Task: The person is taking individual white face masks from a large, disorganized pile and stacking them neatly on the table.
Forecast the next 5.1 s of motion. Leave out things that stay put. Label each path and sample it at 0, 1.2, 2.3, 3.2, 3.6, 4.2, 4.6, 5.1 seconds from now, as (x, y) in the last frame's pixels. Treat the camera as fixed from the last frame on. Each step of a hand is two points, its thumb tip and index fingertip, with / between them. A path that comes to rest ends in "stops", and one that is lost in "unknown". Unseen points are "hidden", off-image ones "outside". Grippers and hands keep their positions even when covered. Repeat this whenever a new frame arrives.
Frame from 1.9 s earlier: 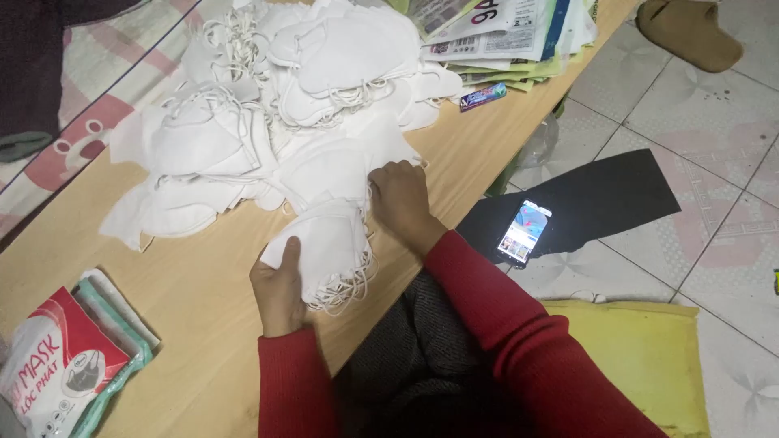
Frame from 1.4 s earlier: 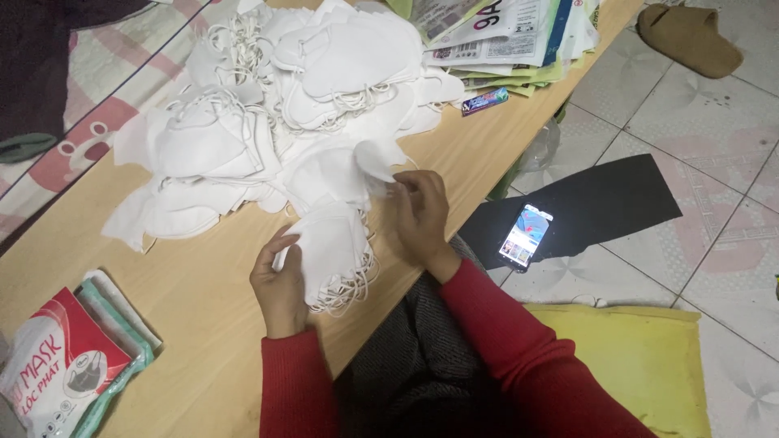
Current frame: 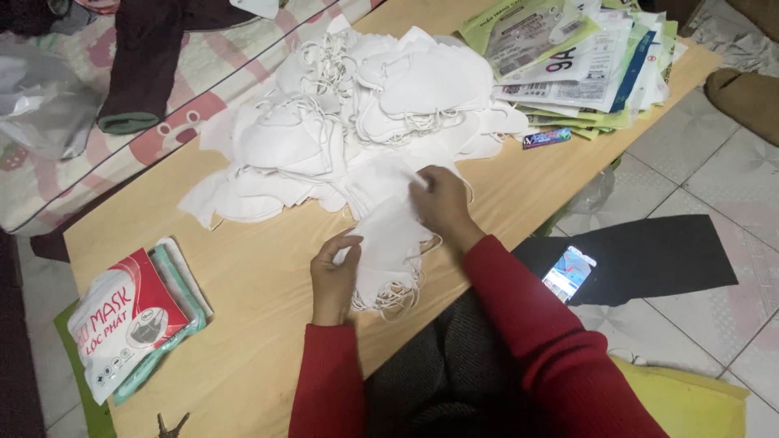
white face mask: (387, 185) (392, 187) (386, 245) hidden hidden hidden hidden hidden
white face mask: hidden hidden (382, 188) (445, 174) (391, 244) (389, 250) hidden hidden
white face mask: hidden hidden hidden (377, 188) (377, 188) (408, 181) (442, 187) (407, 236)
left hand: (358, 246)/(360, 237) (365, 243)/(363, 252) (363, 243)/(363, 242) (360, 246)/(355, 236) (339, 233)/(352, 225) (361, 242)/(359, 245) (350, 240)/(357, 243) (357, 243)/(360, 246)
right hand: (414, 187)/(416, 182) (432, 165)/(434, 164) (406, 184)/(413, 173) (483, 168)/(479, 158) (429, 214)/(427, 214) (446, 190)/(457, 168) (461, 195)/(453, 183) (406, 222)/(402, 211)

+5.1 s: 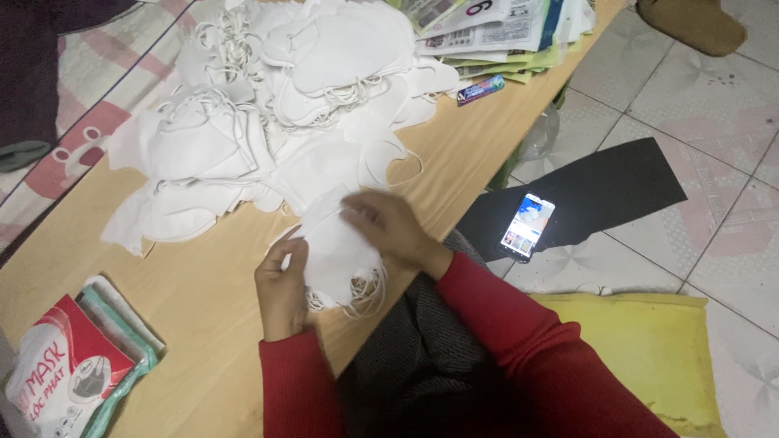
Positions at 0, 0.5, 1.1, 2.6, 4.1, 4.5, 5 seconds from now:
small stack of white face masks: (340, 260) (338, 261) (341, 263) (347, 258) (296, 245) (293, 225) (304, 209)
bunch of white face masks: hidden hidden hidden hidden (348, 276) (363, 158) (362, 153)
white face mask: (337, 237) (326, 255) (325, 261) hidden hidden hidden hidden
white face mask: (359, 164) (352, 162) (377, 169) hidden hidden hidden hidden
white face mask: hidden hidden (310, 187) (322, 159) hidden hidden hidden
left hand: (302, 244)/(305, 246) (304, 245)/(306, 244) (301, 247)/(304, 238) (307, 250)/(303, 240) (257, 249)/(252, 243) (265, 238)/(235, 229) (279, 222)/(277, 208)
right hand: (346, 214)/(341, 201) (373, 163)/(384, 137) (404, 160)/(406, 162) (346, 161)/(358, 154) (326, 274)/(325, 204) (365, 158)/(384, 94) (377, 152)/(385, 132)

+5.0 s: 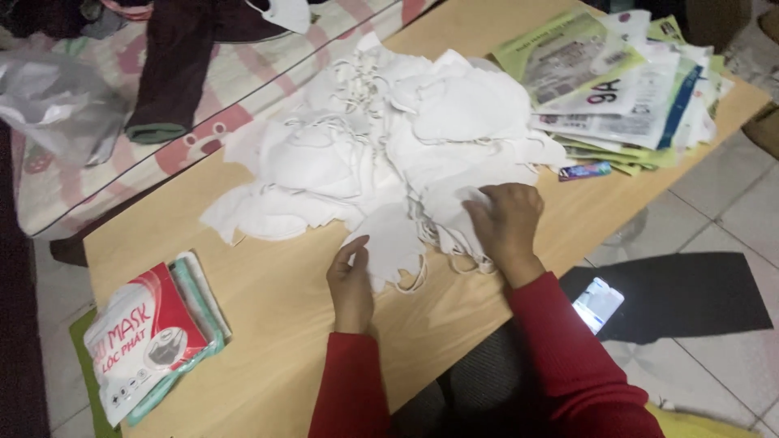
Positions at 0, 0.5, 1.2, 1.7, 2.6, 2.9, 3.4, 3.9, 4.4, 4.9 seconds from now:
small stack of white face masks: (388, 246) (356, 254) (330, 270) (362, 267) (384, 274) (386, 274) (386, 276) (385, 281) (378, 265) (376, 267)
white face mask: hidden hidden (375, 218) (361, 250) hidden hidden hidden hidden hidden hidden
white face mask: hidden (474, 216) (474, 216) (474, 216) (414, 253) (388, 261) (374, 270) hidden hidden hidden
white face mask: hidden hidden hidden hidden hidden (479, 217) (472, 218) (393, 268) (374, 258) (371, 260)
left hand: (363, 252)/(365, 239) (338, 256)/(338, 248) (311, 273)/(262, 246) (336, 264)/(339, 256) (379, 254)/(381, 244) (369, 258)/(370, 248) (356, 266)/(356, 245) (347, 244)/(368, 251) (351, 253)/(349, 247) (353, 251)/(354, 241)
right hand: (467, 208)/(480, 192) (366, 227)/(375, 197) (384, 234)/(383, 225) (360, 275)/(356, 268) (425, 271)/(422, 264) (409, 278)/(405, 271) (457, 250)/(458, 239) (412, 284)/(413, 278) (456, 263)/(460, 241) (455, 257)/(460, 238)

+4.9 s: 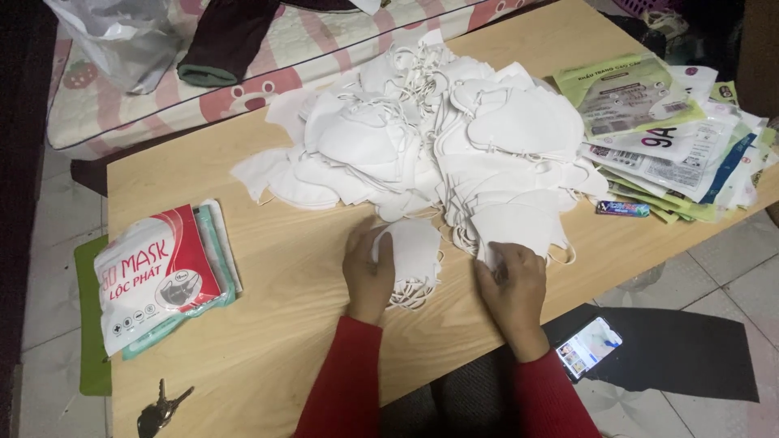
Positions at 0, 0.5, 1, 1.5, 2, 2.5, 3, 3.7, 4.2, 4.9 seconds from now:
white face mask: (519, 224) (519, 225) (518, 225) (423, 252) (414, 250) hidden hidden hidden hidden hidden
white face mask: hidden hidden hidden (529, 223) (529, 219) (433, 246) (417, 249) hidden hidden hidden
white face mask: hidden hidden hidden hidden hidden (513, 227) (515, 223) (421, 250) (418, 250) hidden
white face mask: hidden hidden hidden hidden hidden hidden hidden (513, 223) (516, 220) (448, 253)
left hand: (389, 236)/(390, 227) (385, 238)/(389, 228) (392, 238)/(378, 224) (400, 242)/(399, 237) (394, 234)/(379, 229) (401, 237)/(402, 229) (392, 239)/(391, 230) (412, 237)/(398, 237) (392, 243)/(385, 215) (402, 237)/(398, 232)
right hand: (482, 264)/(492, 247) (495, 259)/(497, 254) (503, 253)/(503, 246) (423, 274)/(423, 256) (515, 246)/(521, 231) (431, 259)/(426, 250) (476, 259)/(487, 236) (424, 280)/(419, 271) (484, 245)/(487, 236) (418, 284)/(411, 279)

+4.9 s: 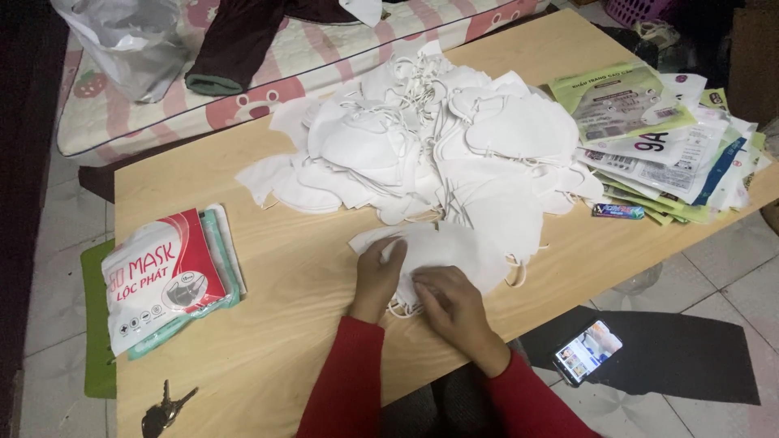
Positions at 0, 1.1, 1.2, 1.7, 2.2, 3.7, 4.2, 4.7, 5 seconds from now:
white face mask: (448, 255) (439, 270) (437, 270) (426, 261) (424, 262) hidden hidden hidden hidden
white face mask: hidden hidden hidden hidden hidden (453, 256) (422, 259) (421, 255) hidden
white face mask: hidden hidden hidden hidden hidden (499, 204) (500, 209) (496, 211) (422, 247)
right hand: (418, 287)/(411, 281) (462, 273)/(467, 264) (455, 271)/(459, 264) (509, 233)/(531, 213) (517, 241)/(526, 233) (502, 241)/(509, 240) (486, 247)/(498, 222) (503, 230)/(502, 226) (418, 281)/(415, 275)

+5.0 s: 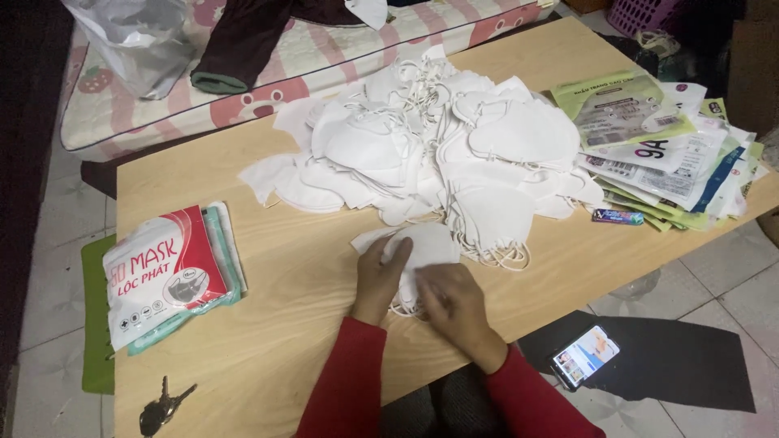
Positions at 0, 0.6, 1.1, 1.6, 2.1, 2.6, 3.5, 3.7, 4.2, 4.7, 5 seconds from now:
white face mask: (495, 215) (497, 213) (424, 244) (421, 253) (422, 251) (419, 253) hidden hidden hidden hidden hidden
white face mask: hidden hidden (494, 214) (494, 210) (494, 208) (489, 208) (432, 239) (436, 247) hidden hidden hidden
white face mask: hidden hidden hidden hidden hidden hidden (495, 210) (500, 210) (445, 249) (432, 263) (429, 267)
left hand: (407, 240)/(401, 236) (399, 242)/(393, 240) (397, 241)/(390, 220) (410, 255)/(377, 217) (406, 256)/(373, 217) (403, 250)/(407, 236) (395, 246)/(391, 242) (399, 253)/(382, 222) (405, 252)/(413, 246) (402, 258)/(405, 251) (401, 258)/(405, 254)
right hand: (418, 283)/(415, 277) (486, 243)/(489, 232) (452, 262)/(445, 255) (467, 244)/(479, 223) (456, 245)/(476, 229) (478, 234)/(476, 230) (488, 236)/(488, 226) (498, 233)/(491, 221) (450, 273)/(442, 261) (603, 342)/(609, 327) (578, 418)/(573, 398)

